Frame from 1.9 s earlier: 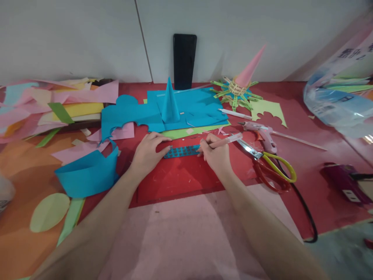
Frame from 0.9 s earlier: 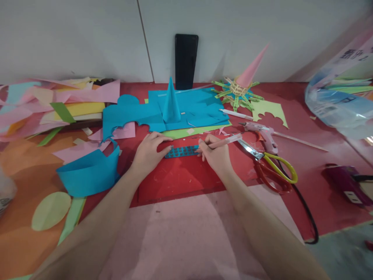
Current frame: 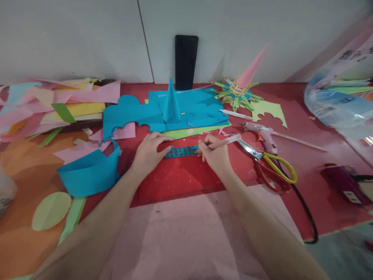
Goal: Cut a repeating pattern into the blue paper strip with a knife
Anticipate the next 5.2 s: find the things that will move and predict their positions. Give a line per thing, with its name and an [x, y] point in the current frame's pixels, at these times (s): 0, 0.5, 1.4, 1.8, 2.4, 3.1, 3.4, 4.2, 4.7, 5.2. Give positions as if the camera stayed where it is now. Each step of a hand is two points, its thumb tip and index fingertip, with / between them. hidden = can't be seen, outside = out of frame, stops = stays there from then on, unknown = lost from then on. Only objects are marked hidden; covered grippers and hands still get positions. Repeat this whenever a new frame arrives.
pink pen-style craft knife: [220, 143] [223, 142] [222, 142] [222, 142] [226, 141] [225, 136] [224, 140] stops
right hand: [200, 142]/[208, 150] [205, 141]/[210, 150] [204, 143]/[209, 150] [203, 142]/[209, 150] [206, 140]/[212, 148] [207, 130]/[208, 143] [205, 133]/[209, 145] [204, 135]/[211, 146] stops

